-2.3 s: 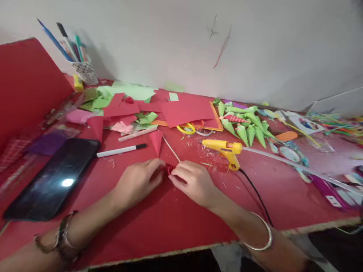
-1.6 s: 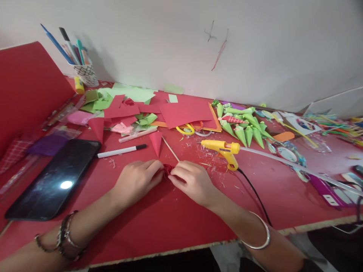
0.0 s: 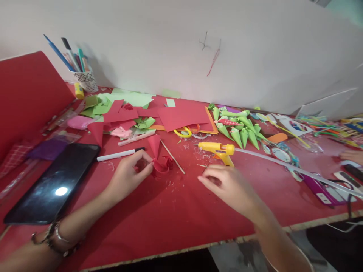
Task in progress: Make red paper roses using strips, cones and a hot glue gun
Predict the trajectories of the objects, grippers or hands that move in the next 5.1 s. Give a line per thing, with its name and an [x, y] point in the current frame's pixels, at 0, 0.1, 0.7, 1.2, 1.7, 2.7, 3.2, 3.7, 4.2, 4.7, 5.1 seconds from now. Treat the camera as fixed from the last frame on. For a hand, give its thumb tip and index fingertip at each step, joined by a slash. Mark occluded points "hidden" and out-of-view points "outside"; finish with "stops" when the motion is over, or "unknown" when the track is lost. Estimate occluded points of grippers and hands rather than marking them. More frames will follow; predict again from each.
red coiled paper rose: [163, 165] [164, 165] [165, 169] [165, 175] [166, 176] [164, 175] [163, 173] [164, 171] [163, 170] stops
yellow hot glue gun: [220, 150] [220, 150] [225, 144] [211, 174] [210, 171] [205, 170] [204, 171] [202, 171] [202, 172] [201, 171] [207, 172]
left hand: [152, 164]/[150, 168] [153, 163]/[151, 168] [157, 166]/[155, 170] [158, 170]/[158, 176] [159, 171]/[158, 176] [158, 170]/[157, 175] [156, 167]/[155, 172] [155, 166]/[154, 171] [153, 166]/[153, 170] stops
right hand: [201, 177]/[207, 186] [216, 186]/[228, 196] [226, 158]/[225, 154] [200, 177]/[206, 181] [207, 175]/[208, 180] [207, 177]/[209, 187] [209, 179]/[210, 188] [209, 179]/[209, 188] [210, 181]/[208, 185] [210, 181]/[207, 184] [208, 179]/[208, 180]

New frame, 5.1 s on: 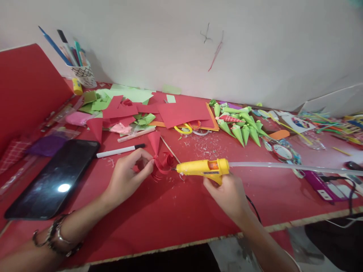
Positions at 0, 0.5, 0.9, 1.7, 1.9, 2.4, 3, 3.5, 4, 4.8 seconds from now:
yellow hot glue gun: [208, 168] [235, 148] stops
left hand: [151, 161]/[150, 166] [153, 165]/[154, 167] [150, 161]/[151, 164] [148, 164]/[148, 166] [148, 163]/[148, 165] [148, 163]/[150, 165] [149, 162]/[150, 162] [152, 164]/[153, 164] [155, 167]/[155, 167] [157, 168]/[156, 168]
right hand: [209, 175]/[209, 176] [232, 157]/[232, 156] [239, 168]/[249, 163] [175, 161]/[175, 158] [173, 163]/[177, 162] [171, 166]/[170, 165] [173, 170]/[170, 173] [172, 173]/[170, 176] [172, 173]/[169, 174] [174, 173]/[174, 170]

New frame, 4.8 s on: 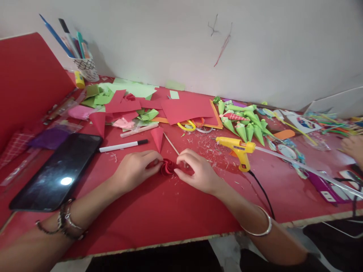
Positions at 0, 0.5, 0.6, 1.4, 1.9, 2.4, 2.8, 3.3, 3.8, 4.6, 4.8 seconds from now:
left hand: [160, 164]/[159, 164] [159, 164]/[159, 165] [160, 165]/[159, 166] [162, 165]/[162, 167] [162, 166]/[162, 167] [163, 169]/[163, 167] [165, 182]/[169, 154] [164, 174]/[164, 164] [167, 177]/[169, 159] [164, 170]/[164, 171] [164, 170]/[163, 174]
right hand: [177, 170]/[176, 167] [170, 174]/[170, 169] [171, 173]/[171, 170] [173, 172]/[170, 171] [172, 172]/[172, 173] [175, 169]/[173, 169] [177, 169]/[173, 166] [181, 167]/[175, 169] [179, 169]/[174, 170] [175, 172]/[172, 172] [176, 171]/[172, 173]

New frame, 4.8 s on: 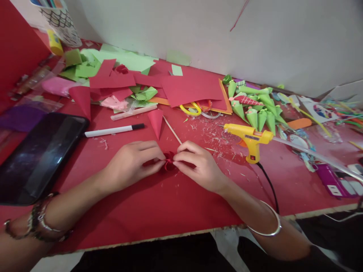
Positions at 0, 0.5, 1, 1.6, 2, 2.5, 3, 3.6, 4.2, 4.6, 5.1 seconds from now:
left hand: [163, 160]/[161, 164] [163, 161]/[162, 165] [163, 161]/[163, 163] [148, 145]/[154, 143] [158, 175]/[169, 143] [165, 174]/[171, 147] [165, 172]/[167, 151] [159, 167]/[168, 156] [159, 164]/[169, 153] [162, 165]/[170, 153] [162, 164]/[168, 150]
right hand: [176, 162]/[172, 164] [176, 163]/[172, 165] [175, 163]/[172, 166] [181, 161]/[182, 151] [167, 176]/[167, 148] [170, 175]/[164, 153] [171, 174]/[162, 159] [171, 173]/[166, 159] [172, 170]/[166, 155] stops

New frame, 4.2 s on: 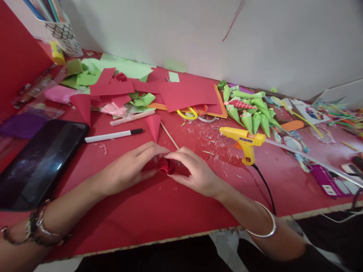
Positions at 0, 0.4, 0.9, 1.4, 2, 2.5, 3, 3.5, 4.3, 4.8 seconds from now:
red coiled paper rose: [167, 165] [168, 166] [170, 165] [173, 163] [175, 161] [174, 160] [169, 162] [167, 164] [173, 154] [169, 157]
left hand: [157, 168]/[167, 157] [160, 169]/[167, 156] [160, 168]/[166, 154] [162, 170]/[167, 161] [165, 170]/[169, 160] [168, 168]/[169, 158] [164, 160]/[166, 158] [163, 157]/[163, 157] [163, 158]/[165, 151] [165, 162]/[167, 154]
right hand: [170, 174]/[164, 159] [170, 174]/[165, 159] [169, 175]/[165, 159] [169, 174]/[168, 158] [170, 170]/[170, 156] [168, 168]/[169, 155] [164, 174]/[165, 156] [164, 178]/[164, 155] [172, 165]/[174, 153] [171, 167]/[173, 158]

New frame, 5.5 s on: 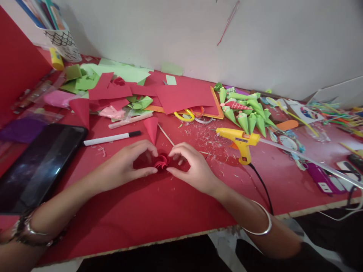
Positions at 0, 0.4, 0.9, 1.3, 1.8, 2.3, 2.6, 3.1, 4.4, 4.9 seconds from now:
red coiled paper rose: [162, 162] [164, 163] [165, 167] [166, 167] [166, 168] [167, 168] [167, 169] [167, 169] [165, 167] [164, 168]
left hand: [157, 169]/[157, 160] [157, 166]/[160, 164] [158, 166]/[160, 164] [159, 168]/[158, 166] [161, 170]/[157, 168] [160, 171]/[158, 168] [160, 171]/[159, 168] [160, 170]/[158, 168] [160, 171]/[163, 163] [159, 168]/[161, 165]
right hand: [169, 169]/[169, 159] [172, 165]/[171, 161] [164, 178]/[167, 157] [161, 183]/[161, 160] [161, 183]/[159, 161] [164, 177]/[160, 165] [165, 177]/[161, 168] [164, 178]/[160, 168] [163, 176]/[162, 166] [170, 169]/[164, 167]

